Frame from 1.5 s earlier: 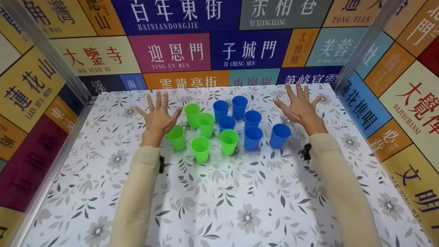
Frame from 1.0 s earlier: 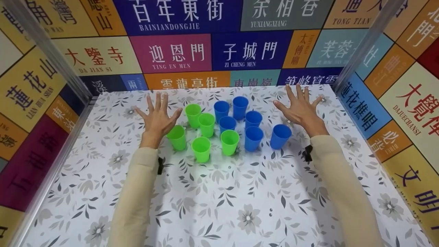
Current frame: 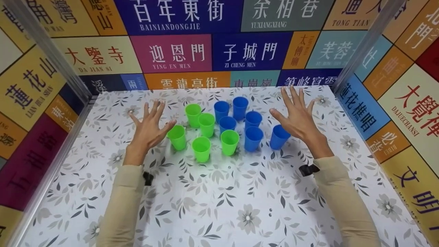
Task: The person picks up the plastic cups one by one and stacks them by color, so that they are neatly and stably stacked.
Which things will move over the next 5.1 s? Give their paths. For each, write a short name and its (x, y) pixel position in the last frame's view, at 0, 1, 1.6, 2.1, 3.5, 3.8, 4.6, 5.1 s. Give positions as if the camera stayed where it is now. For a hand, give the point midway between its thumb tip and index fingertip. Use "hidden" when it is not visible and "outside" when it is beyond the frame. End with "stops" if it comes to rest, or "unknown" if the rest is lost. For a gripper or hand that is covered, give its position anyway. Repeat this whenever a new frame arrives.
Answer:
green plastic cup: (230, 142) (230, 142) (230, 142) (230, 142) (228, 143) (226, 138) (209, 125) (190, 120)
left hand: (174, 108) (175, 122) (177, 127) (180, 127) stops
right hand: (281, 96) (256, 117) (240, 126) (235, 130) (233, 133) (230, 129) (211, 115) (193, 111)

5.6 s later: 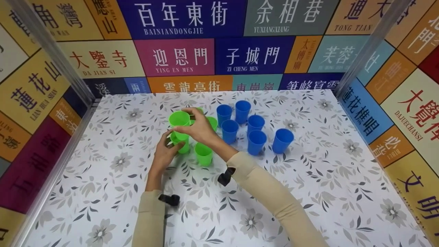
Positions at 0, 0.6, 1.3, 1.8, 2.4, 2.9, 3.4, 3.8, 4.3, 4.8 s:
green plastic cup: (180, 123) (177, 129) (179, 136) stops
green plastic cup: (204, 154) (204, 154) (204, 154) (204, 154) (204, 154) (204, 153) (205, 153) (205, 149) (200, 138) (189, 124)
right hand: (182, 116) (179, 120) (190, 119) (200, 125) (211, 137) (209, 146) (208, 146) (208, 142) (204, 131) (193, 117)

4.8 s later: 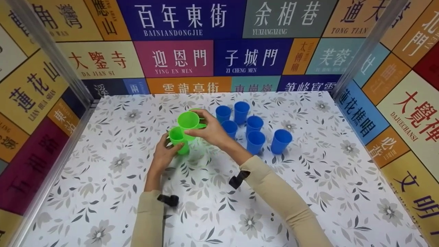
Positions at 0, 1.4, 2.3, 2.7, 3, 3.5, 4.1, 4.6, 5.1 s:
green plastic cup: (189, 125) (178, 134) stops
green plastic cup: (210, 127) (210, 127) (210, 127) (207, 131) (207, 131) (206, 130) (206, 130) (207, 129) (204, 120)
right hand: (192, 118) (191, 117) (210, 124) (213, 125) (212, 124) (211, 122) (211, 123) (211, 122) (207, 112)

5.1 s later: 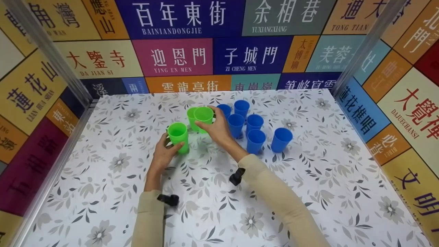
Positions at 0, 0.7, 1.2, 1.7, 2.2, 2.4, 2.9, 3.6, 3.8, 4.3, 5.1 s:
green plastic cup: (204, 119) (188, 107) (177, 113) (177, 130) stops
green plastic cup: (192, 118) (192, 118) (192, 118) (192, 118) (192, 118) (192, 118) (192, 118) (195, 118) (194, 117) (193, 114) (182, 104)
right hand: (206, 111) (189, 99) (179, 106) (179, 112) (189, 105) (192, 104) (199, 105) (199, 111) (198, 110) (196, 106) (187, 95)

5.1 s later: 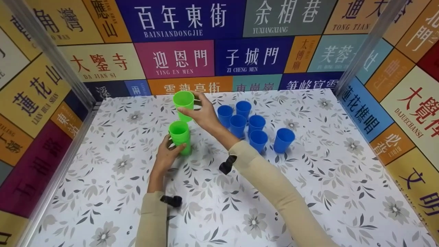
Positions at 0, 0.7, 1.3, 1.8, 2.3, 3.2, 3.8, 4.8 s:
green plastic cup: (184, 106) (174, 112) (179, 128) stops
right hand: (189, 97) (179, 104) (181, 113) (195, 111) (223, 115) (278, 115) (290, 120) (289, 131)

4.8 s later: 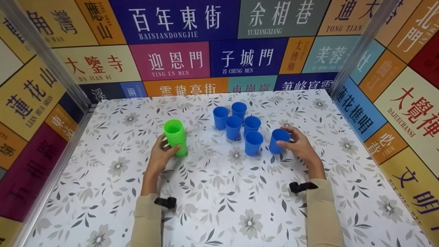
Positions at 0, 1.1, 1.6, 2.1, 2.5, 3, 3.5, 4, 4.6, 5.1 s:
blue plastic cup: (253, 143) (253, 143) (253, 143) (253, 143) (253, 143) (253, 143) (255, 143) (256, 140) (273, 128) (287, 117)
left hand: (179, 135) (161, 124) (195, 125) (223, 124) (241, 129) (255, 131) (257, 134) (260, 133) (276, 120) (290, 109)

